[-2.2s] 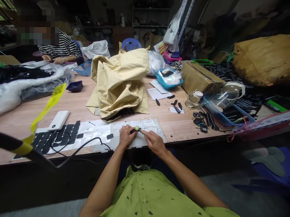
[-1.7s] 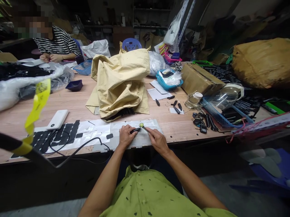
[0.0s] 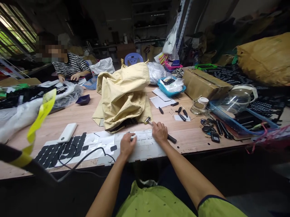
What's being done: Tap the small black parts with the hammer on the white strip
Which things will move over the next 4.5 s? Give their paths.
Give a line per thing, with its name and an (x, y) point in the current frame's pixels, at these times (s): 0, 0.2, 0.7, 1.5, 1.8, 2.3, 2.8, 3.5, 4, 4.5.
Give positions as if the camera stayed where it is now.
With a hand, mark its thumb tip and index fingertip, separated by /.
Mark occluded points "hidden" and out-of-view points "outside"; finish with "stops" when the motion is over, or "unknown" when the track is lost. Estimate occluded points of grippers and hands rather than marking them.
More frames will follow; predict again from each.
small hammer with black handle: (161, 130) (161, 130) (161, 131) (161, 131) (162, 130) (154, 137) (150, 142) (163, 135) (162, 133) (162, 133)
small black plastic part: hidden hidden hidden (137, 139) (137, 139) (138, 138) (138, 137) (139, 138) (147, 159) hidden
left hand: (134, 137)/(136, 136) (118, 126)/(121, 123) (122, 130)/(120, 127) (135, 139)/(136, 136) (137, 139)/(137, 136) (139, 139)/(139, 137) (139, 139)/(140, 137) (139, 139)/(140, 137) (147, 159)/(147, 155) (131, 140)/(130, 136)
right hand: (154, 127)/(152, 123) (154, 127)/(152, 124) (153, 127)/(151, 124) (154, 127)/(152, 124) (154, 127)/(152, 123) (153, 136)/(147, 131) (149, 143)/(143, 137) (156, 130)/(151, 126) stops

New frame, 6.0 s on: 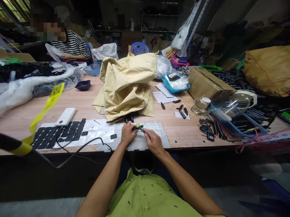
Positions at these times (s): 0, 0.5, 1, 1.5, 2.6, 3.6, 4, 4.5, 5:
small hammer with black handle: (148, 135) (149, 133) (161, 126) (160, 125) (160, 125) (147, 135) (150, 133) (158, 123) (157, 123)
small black plastic part: (136, 128) (137, 127) (137, 127) (150, 158) hidden hidden hidden hidden hidden
small black plastic part: hidden hidden hidden hidden (136, 127) (136, 127) (136, 128) (136, 127) (143, 145)
left hand: (136, 129)/(137, 127) (136, 129)/(137, 127) (135, 129)/(136, 128) (144, 155)/(146, 152) (134, 129)/(135, 127) (136, 129)/(137, 127) (136, 129)/(137, 127) (136, 128)/(136, 128) (141, 145)/(142, 144)
right hand: (146, 134)/(141, 129) (147, 133)/(142, 127) (155, 121)/(152, 117) (154, 120)/(151, 117) (154, 120)/(151, 117) (145, 133)/(140, 128) (148, 130)/(143, 125) (152, 119)/(150, 116) (150, 118)/(149, 116)

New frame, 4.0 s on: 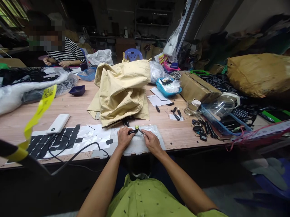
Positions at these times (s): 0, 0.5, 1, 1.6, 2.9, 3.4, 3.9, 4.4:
small hammer with black handle: (147, 136) (154, 126) (153, 126) (153, 126) (148, 133) (144, 137) (152, 130) (154, 128)
small black plastic part: (133, 131) (133, 130) (140, 149) hidden hidden hidden hidden hidden
left hand: (133, 133)/(134, 131) (133, 132)/(133, 132) (138, 148)/(139, 148) (132, 131)/(129, 131) (130, 134)/(131, 132) (131, 134)/(131, 131) (131, 134)/(131, 132) (130, 135)/(130, 136)
right hand: (145, 134)/(140, 129) (148, 122)/(146, 119) (146, 121)/(145, 119) (147, 122)/(145, 119) (146, 131)/(141, 126) (141, 136)/(136, 131) (147, 128)/(143, 122) (147, 124)/(145, 120)

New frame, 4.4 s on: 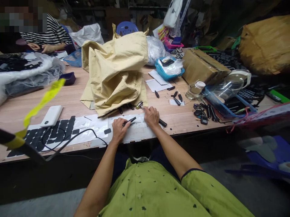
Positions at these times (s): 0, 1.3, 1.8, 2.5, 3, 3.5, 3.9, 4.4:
small hammer with black handle: (153, 115) (152, 116) (153, 116) (142, 125) (143, 124) (153, 118) stops
small black plastic part: hidden hidden (128, 122) (129, 121) (129, 120) (129, 121) (136, 134) hidden
left hand: (129, 124)/(129, 124) (120, 109)/(118, 108) (128, 123)/(129, 121) (129, 123)/(129, 121) (130, 123)/(130, 121) (129, 123)/(129, 121) (136, 135)/(135, 133) (144, 144)/(144, 139)
right hand: (146, 112)/(144, 108) (145, 113)/(143, 109) (146, 113)/(144, 108) (140, 123)/(134, 119) (140, 124)/(135, 119) (146, 113)/(142, 109) stops

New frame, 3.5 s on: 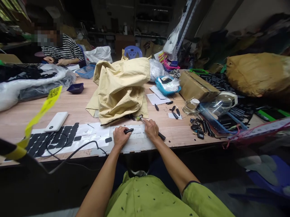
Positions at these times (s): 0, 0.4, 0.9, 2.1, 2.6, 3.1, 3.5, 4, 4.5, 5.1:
small hammer with black handle: (152, 128) (151, 127) (151, 127) (152, 127) (142, 133) (141, 135) (143, 133) (153, 126) stops
small black plastic part: (129, 131) (135, 145) hidden hidden hidden hidden hidden hidden hidden hidden
small black plastic part: hidden hidden hidden (128, 130) (129, 129) (128, 130) (129, 129) (128, 130) (143, 170) hidden
left hand: (129, 132)/(129, 130) (135, 145)/(135, 143) (143, 155)/(143, 150) (128, 131)/(128, 129) (128, 131)/(129, 129) (128, 131)/(129, 129) (128, 130)/(129, 129) (128, 131)/(128, 129) (145, 168)/(145, 168) (125, 114)/(122, 115)
right hand: (146, 123)/(142, 119) (145, 123)/(143, 119) (145, 123)/(143, 119) (146, 123)/(143, 119) (140, 131)/(135, 126) (138, 134)/(133, 129) (142, 131)/(137, 126) (147, 122)/(144, 118) stops

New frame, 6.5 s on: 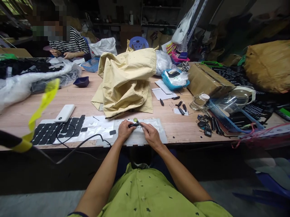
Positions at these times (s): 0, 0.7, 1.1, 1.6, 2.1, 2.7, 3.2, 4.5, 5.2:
small hammer with black handle: (146, 129) (148, 129) (157, 121) (156, 121) stops
small black plastic part: (134, 125) (135, 125) (135, 125) (143, 157) hidden hidden hidden hidden hidden
small black plastic part: hidden hidden hidden hidden hidden (132, 119) (133, 125) (132, 125) (144, 157)
left hand: (134, 127)/(134, 125) (134, 126)/(134, 125) (133, 125)/(133, 125) (143, 157)/(143, 158) (144, 129)/(144, 130) (132, 121)/(131, 120) (132, 127)/(132, 125) (131, 126)/(131, 126) (144, 162)/(145, 158)
right hand: (143, 128)/(138, 123) (146, 127)/(141, 122) (151, 116)/(149, 113) (149, 116)/(148, 112) (149, 117)/(148, 113) (149, 117)/(147, 114) (151, 118)/(148, 113) (149, 116)/(146, 113) (148, 116)/(146, 113)

